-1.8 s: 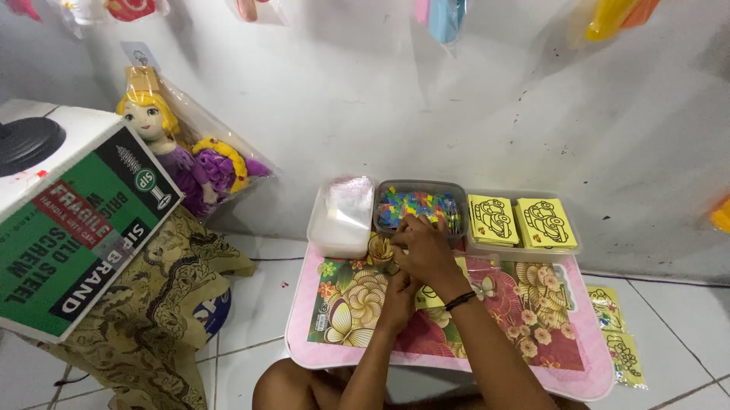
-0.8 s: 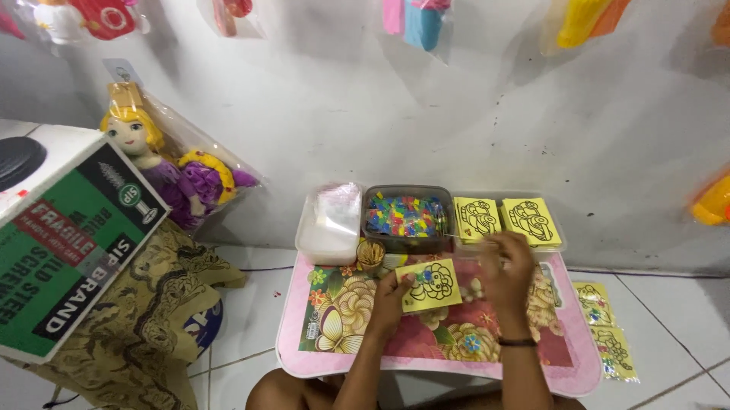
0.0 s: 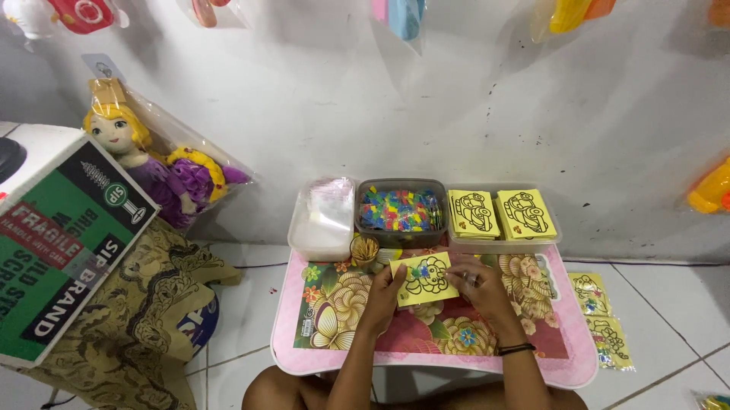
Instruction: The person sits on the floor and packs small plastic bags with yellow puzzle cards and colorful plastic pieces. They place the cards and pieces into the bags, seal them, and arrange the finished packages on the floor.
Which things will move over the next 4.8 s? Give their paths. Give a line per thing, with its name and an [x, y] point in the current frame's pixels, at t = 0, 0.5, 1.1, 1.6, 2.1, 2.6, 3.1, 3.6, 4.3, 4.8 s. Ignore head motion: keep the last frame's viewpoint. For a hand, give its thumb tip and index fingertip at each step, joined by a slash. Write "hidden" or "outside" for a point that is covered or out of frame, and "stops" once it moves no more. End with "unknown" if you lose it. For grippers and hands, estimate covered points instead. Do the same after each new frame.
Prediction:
clear packet with yellow flower card: [425, 279] [423, 275] [421, 271] [435, 295] [435, 300] [435, 300] [433, 300] [442, 304] [432, 296] [433, 289]
left hand: [403, 267]/[412, 270] [416, 276]/[411, 270] [414, 273]/[409, 267] [422, 277]/[419, 268] [424, 281]/[418, 268] [423, 280]/[414, 250] [420, 281]/[420, 264] [423, 284]/[421, 288] [411, 276]/[413, 279] [408, 270]/[412, 278]
right hand: [446, 274]/[446, 266] [455, 265]/[448, 269] [470, 274]/[472, 243] [458, 276]/[482, 241] [462, 257]/[462, 255] [462, 272]/[460, 256] [452, 278]/[451, 275] [456, 273]/[453, 277] [451, 278]/[465, 264] [449, 282]/[449, 276]

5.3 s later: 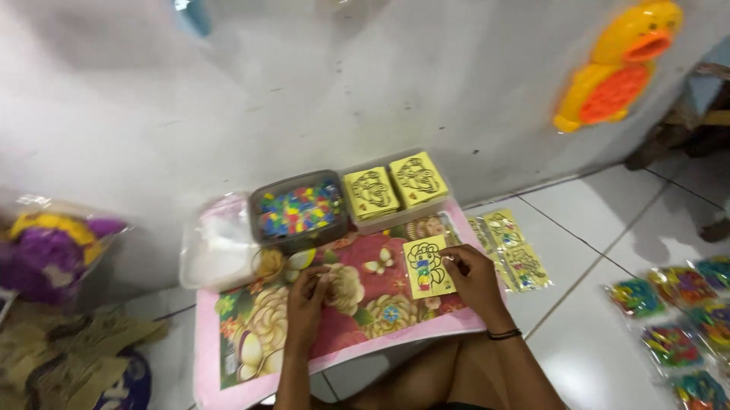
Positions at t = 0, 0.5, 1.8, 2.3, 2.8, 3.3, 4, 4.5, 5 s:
clear packet with yellow flower card: [430, 266] [541, 231] [525, 256] [523, 272] stops
left hand: [326, 280]/[329, 270] [335, 278]/[337, 270] [331, 277]/[334, 268] [334, 281]/[339, 275] [316, 286]/[322, 284] [303, 296]/[311, 289] [304, 286]/[308, 281] stops
right hand: [446, 265]/[440, 255] [559, 240]/[559, 231] [535, 269]/[536, 257] [520, 234]/[524, 219] [384, 288]/[375, 283] [239, 279]/[233, 272] [225, 265]/[221, 268] [215, 282]/[223, 260] [205, 261]/[212, 260]

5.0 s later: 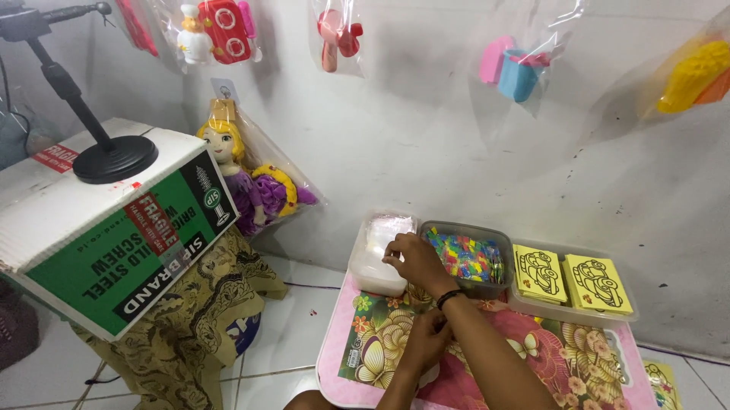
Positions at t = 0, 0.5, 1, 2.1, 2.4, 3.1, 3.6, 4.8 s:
small clear plastic bag: [384, 246] [389, 244] [480, 316] [480, 359] [477, 355] [481, 352] stops
left hand: [455, 326]/[461, 322] [451, 325]/[457, 324] [434, 323]/[462, 307] [463, 339]/[461, 339] [460, 338]/[459, 336] [475, 351]/[476, 350] [475, 352]/[475, 349] [479, 339]/[477, 339]
right hand: [386, 259]/[390, 261] [411, 229]/[406, 227] [529, 314]/[520, 314] [526, 348]/[518, 346] [514, 350]/[509, 340] [503, 353]/[520, 317] [507, 351]/[519, 319] [550, 339]/[556, 331]

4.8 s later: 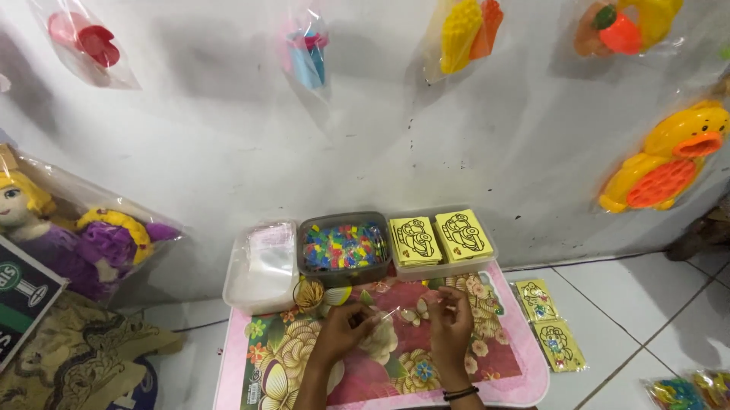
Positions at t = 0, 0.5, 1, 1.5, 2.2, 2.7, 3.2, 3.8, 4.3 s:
yellow card with car drawing: [415, 239] [409, 239] [433, 234] [435, 281] [417, 283] [430, 279] [407, 293] [400, 308] [417, 315]
left hand: [376, 322]/[376, 323] [372, 318]/[372, 320] [371, 317]/[372, 319] [370, 317]/[370, 322] [371, 324]/[371, 324] [372, 323]/[371, 326] [373, 322]/[372, 326] [374, 325]/[375, 331] [350, 301]/[379, 313]
right hand: [431, 301]/[436, 291] [423, 265]/[412, 242] [434, 243]/[419, 233] [457, 282]/[453, 275] [436, 288]/[440, 274] [451, 289]/[457, 273] [427, 297]/[426, 281] [418, 301]/[415, 285] [429, 317]/[427, 311]

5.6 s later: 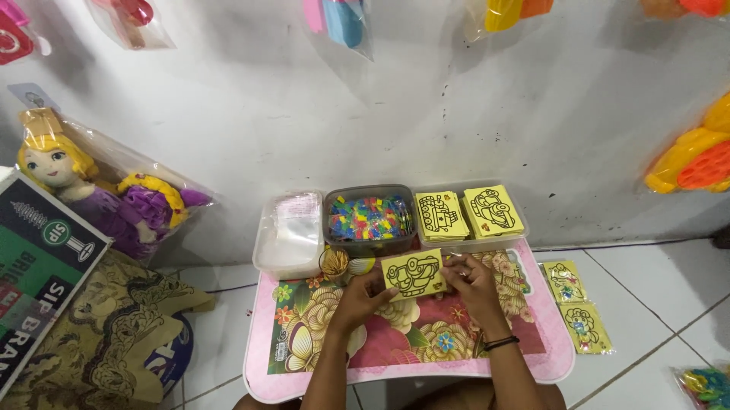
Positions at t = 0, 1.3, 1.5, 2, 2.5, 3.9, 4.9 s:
small clear plastic bag: [415, 276] [402, 285] [397, 284] [389, 287] [386, 285] stops
yellow card with car drawing: [413, 274] [395, 288] [390, 286] [385, 288] [384, 285] [383, 284] [379, 281]
bunch of small colorful plastic pieces: hidden hidden hidden hidden hidden [368, 207] [447, 267]
left hand: [397, 291]/[392, 295] [382, 298]/[383, 296] [381, 295]/[379, 293] [377, 297]/[375, 294] [376, 292]/[377, 289] [376, 292]/[376, 287] [372, 288]/[372, 286]
right hand: [442, 270]/[445, 264] [464, 260]/[452, 265] [468, 266]/[460, 260] [372, 232]/[372, 226] [361, 228]/[362, 228] [353, 216]/[359, 213] [446, 270]/[451, 253]

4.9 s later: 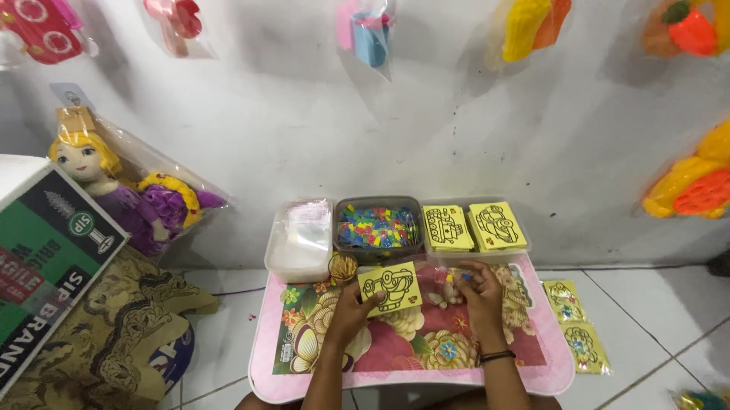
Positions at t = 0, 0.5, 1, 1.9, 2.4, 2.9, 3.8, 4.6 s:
small clear plastic bag: [397, 287] [399, 290] [407, 293] [412, 300] [416, 305] stops
yellow card with car drawing: [389, 288] [391, 290] [396, 295] [403, 301] [410, 306] [409, 310] [416, 316] [414, 311]
bunch of small colorful plastic pieces: [456, 278] [446, 281] [433, 288] [418, 298] [416, 303] [411, 304] [412, 309] [407, 303]
left hand: [383, 295]/[382, 293] [383, 296]/[382, 293] [389, 301]/[389, 298] [395, 311]/[392, 310] [401, 319]/[398, 315] [404, 310]/[402, 308] [408, 318]/[397, 321] [403, 307]/[396, 317]
right hand: [455, 280]/[461, 264] [446, 284]/[448, 270] [444, 287]/[446, 277] [432, 294]/[430, 273] [424, 298]/[430, 298] [423, 303]/[417, 287] [419, 316]/[418, 296] [429, 301]/[426, 304]

